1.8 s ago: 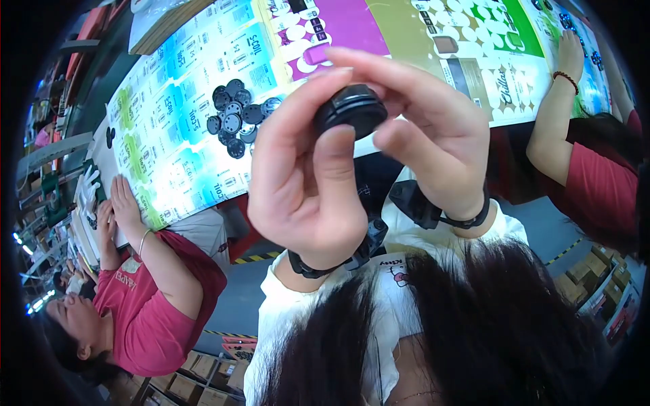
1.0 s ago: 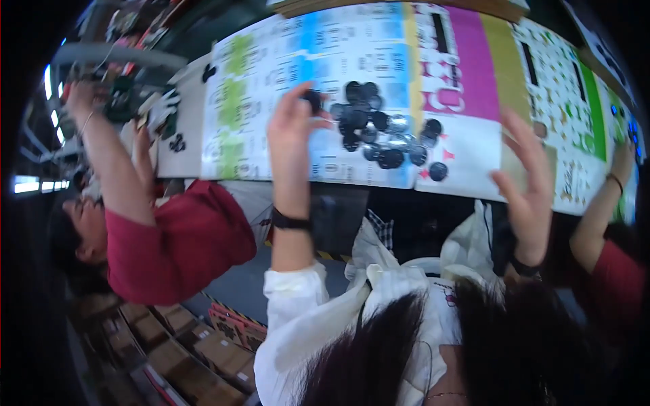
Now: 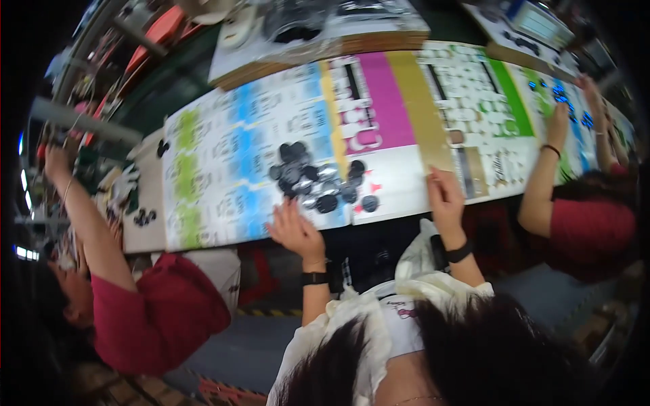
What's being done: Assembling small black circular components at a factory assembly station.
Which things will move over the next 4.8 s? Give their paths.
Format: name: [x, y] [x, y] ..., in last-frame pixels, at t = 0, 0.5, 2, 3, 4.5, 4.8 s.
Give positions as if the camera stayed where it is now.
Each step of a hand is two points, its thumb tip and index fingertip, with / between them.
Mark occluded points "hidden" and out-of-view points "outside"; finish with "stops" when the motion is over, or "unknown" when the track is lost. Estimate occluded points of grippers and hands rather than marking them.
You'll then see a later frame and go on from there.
left hand: [301, 216]/[293, 201] [303, 215]/[297, 198] outside [331, 209]/[330, 201] [351, 209]/[347, 179] [346, 213]/[333, 182]
right hand: [434, 181]/[433, 169] [438, 179]/[434, 170] outside [382, 181]/[371, 165] [383, 194]/[368, 173] [354, 161]/[347, 145]

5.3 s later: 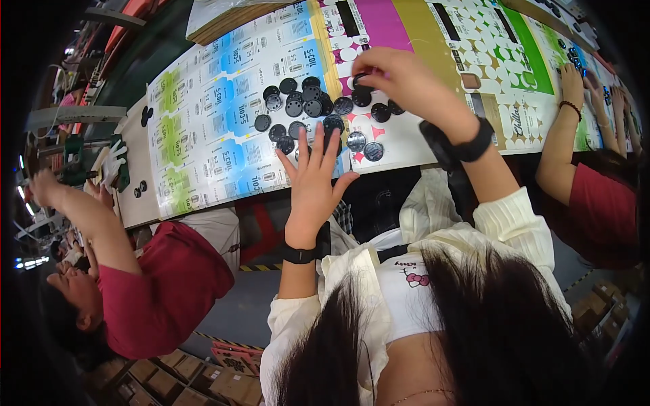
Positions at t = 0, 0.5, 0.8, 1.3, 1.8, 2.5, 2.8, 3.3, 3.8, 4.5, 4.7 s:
black perforated round cover: [362, 81] [416, 126] [406, 129] [451, 117] [509, 127] [521, 136] [550, 114] [535, 117] [494, 136] [473, 122] [443, 119]
round housing with green circuit board: hidden hidden hidden hidden [516, 42] [481, 67] [462, 82] [493, 110] [479, 126] [457, 115] [435, 117]
left hand: [351, 172]/[336, 132] [386, 134]/[387, 127] [384, 137]/[384, 134] [357, 137]/[358, 132] [460, 44]/[458, 28] [449, 81]/[462, 71] [443, 80]/[441, 76] [440, 106]/[438, 85] [437, 137]/[418, 88] [418, 127]/[411, 95] [407, 137]/[408, 118]
right hand: [367, 84]/[361, 69] [410, 135]/[408, 111] [400, 149]/[398, 120] [435, 137]/[435, 113] [470, 143]/[477, 122] [482, 155]/[491, 133] [493, 133]/[507, 104] [460, 139]/[474, 96] [453, 179]/[463, 127] [430, 147]/[435, 111] [419, 142]/[407, 121]

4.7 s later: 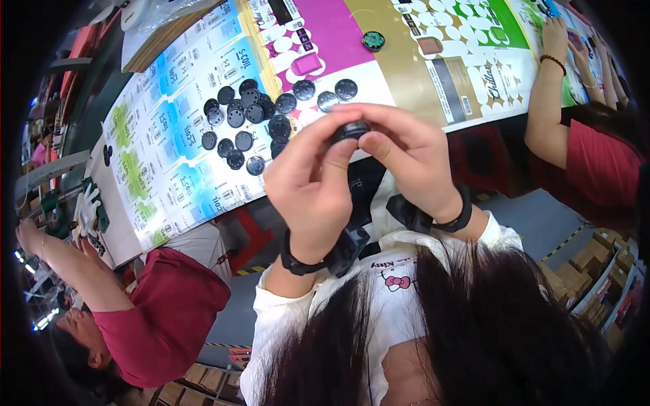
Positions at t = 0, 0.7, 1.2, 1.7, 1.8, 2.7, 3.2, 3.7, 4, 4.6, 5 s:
black perforated round cover: [351, 134] [173, 164] [142, 174] stops
round housing with green circuit board: [348, 127] [174, 162] [142, 174] stops
round housing with green circuit board: [373, 42] [373, 42] [379, 40] [398, 58] [399, 64] [407, 104] [400, 94] [401, 115] [203, 116] [147, 152] [147, 152]
black perforated round cover: [304, 89] [365, 61] [437, 39] [431, 57] [430, 63] [442, 113] [426, 99] [409, 116] [202, 117] [147, 152] [147, 152]
black perforated round cover: [346, 89] [346, 89] [346, 89] [346, 89] [346, 89] [346, 89] [346, 89] [346, 89] [346, 89] [407, 72] [465, 62]
left hand: [345, 137]/[344, 113] [149, 162]/[139, 155] [383, 49]/[389, 32] [390, 65]/[393, 53] [381, 71]/[380, 52] [387, 138]/[382, 78] [394, 132]/[382, 80] [364, 127]/[370, 101] [196, 120]/[199, 105] [279, 20]/[271, 7] [418, 4]/outside
right hand: [361, 140]/[345, 116] [307, 96]/[296, 84] [442, 50]/[433, 26] [426, 84]/[424, 36] [420, 92]/[420, 37] [411, 166]/[416, 86] [401, 145]/[401, 81] [386, 151]/[360, 102] [377, 93]/[368, 67] [362, 84]/[353, 75] [466, 70]/[455, 47]

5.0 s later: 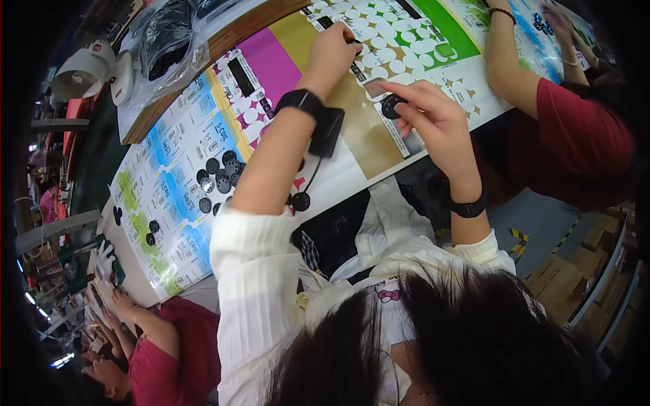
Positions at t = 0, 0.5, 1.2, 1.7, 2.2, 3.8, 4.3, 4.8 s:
black perforated round cover: [393, 107] [353, 143] [331, 194] [322, 204] [323, 210] [168, 201] [148, 231] [148, 231]
round housing with green circuit board: [354, 45] [326, 151] [304, 185] [310, 197] [311, 200] [168, 201] [148, 231] [148, 231]
black perforated round cover: [263, 166] [263, 166] [263, 166] [263, 166] [263, 166] [263, 166] [316, 139] [393, 108]
left hand: [362, 48]/[351, 42] [349, 150]/[345, 126] [304, 167]/[309, 144] [310, 189]/[318, 143] [304, 193]/[326, 155] [170, 205]/[172, 194] [167, 201]/[154, 185] [318, 53]/[309, 40]
right hand: [402, 110]/[387, 91] [376, 145]/[363, 112] [354, 198]/[345, 152] [352, 211]/[340, 158] [358, 221]/[341, 165] [295, 173]/[276, 155] [272, 167]/[260, 162] [398, 114]/[389, 92]

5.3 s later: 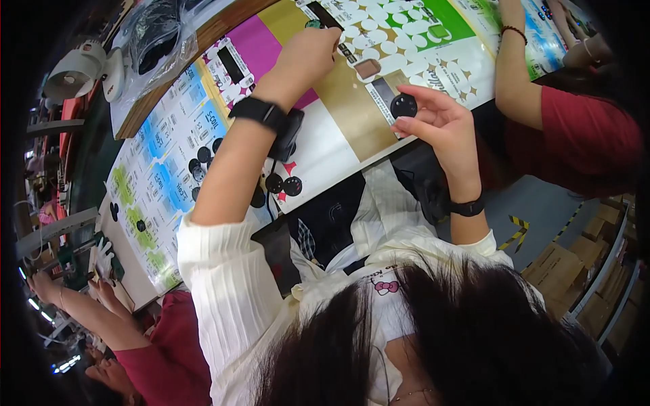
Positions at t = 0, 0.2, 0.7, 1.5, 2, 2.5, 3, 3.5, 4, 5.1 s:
black perforated round cover: [403, 107] [386, 104] [333, 146] [335, 167] [321, 163] [155, 185] [141, 205] [141, 205] hidden hidden
round housing with green circuit board: [330, 64] [328, 84] [315, 144] [315, 161] [315, 154] [155, 185] [141, 205] [141, 205] hidden hidden
black perforated round cover: [286, 143] [286, 143] [286, 143] [286, 143] [286, 143] [286, 143] [321, 114] [378, 73] [314, 111] [325, 153]
round housing with green circuit board: [313, 25] [313, 25] [313, 25] [313, 25] [313, 25] [313, 25] [313, 25] [313, 33] [279, 125] [305, 146]
left hand: [330, 57]/[332, 43] [337, 90]/[335, 69] [313, 159]/[320, 113] [297, 175]/[320, 121] [317, 163]/[307, 133] [149, 190]/[146, 181] [194, 92]/[184, 82] [316, 36]/[314, 25] [305, 125]/[301, 95] [298, 170]/[298, 108]
right hand: [403, 121]/[400, 88] [387, 127]/[385, 84] [348, 163]/[333, 112] [358, 178]/[334, 134] [332, 169]/[309, 129] [297, 147]/[280, 118] [294, 144]/[289, 135] [388, 79]/[382, 70] [344, 109]/[333, 74] [336, 171]/[303, 123]

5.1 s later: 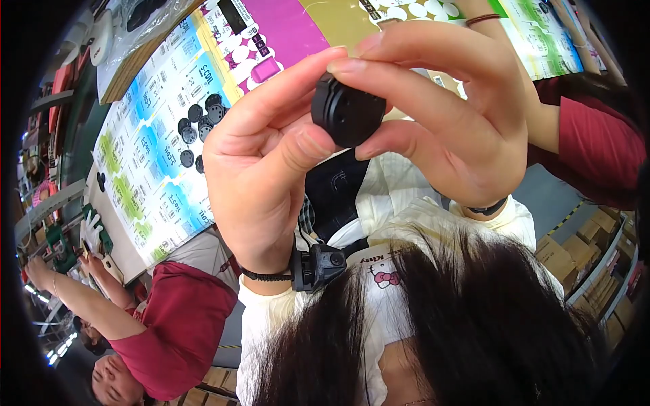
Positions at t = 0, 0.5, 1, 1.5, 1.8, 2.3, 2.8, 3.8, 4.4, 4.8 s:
black perforated round cover: [355, 114] [338, 112] [126, 185] [114, 198] [114, 198] hidden hidden hidden hidden hidden
round housing with green circuit board: [326, 101] [331, 101] [126, 185] [114, 198] [114, 198] hidden hidden hidden hidden hidden
black perforated round cover: [296, 150] [296, 150] [296, 150] [330, 124] [356, 105] [439, 45] [388, 81] [378, 122] [377, 112] [336, 108]
round housing with green circuit board: hidden hidden hidden outside outside [367, 16] [355, 79] [350, 113] [355, 104] [326, 103]
left hand: [320, 134]/[317, 52] [323, 116]/[317, 74] [129, 172]/[123, 167] [192, 53]/[183, 42] outside [350, 2]/outside [367, 86]/[362, 54] [339, 144]/[338, 54] [344, 135]/[347, 58] [322, 114]/[311, 82]
right hand: [365, 140]/[334, 65] [351, 125]/[332, 67] [294, 149]/[268, 128] [318, 160]/[305, 155] [361, 119]/[354, 116] [445, 55]/[444, 41] [405, 85]/[392, 39] [380, 173]/[382, 88] [394, 156]/[395, 80] [333, 133]/[320, 80]

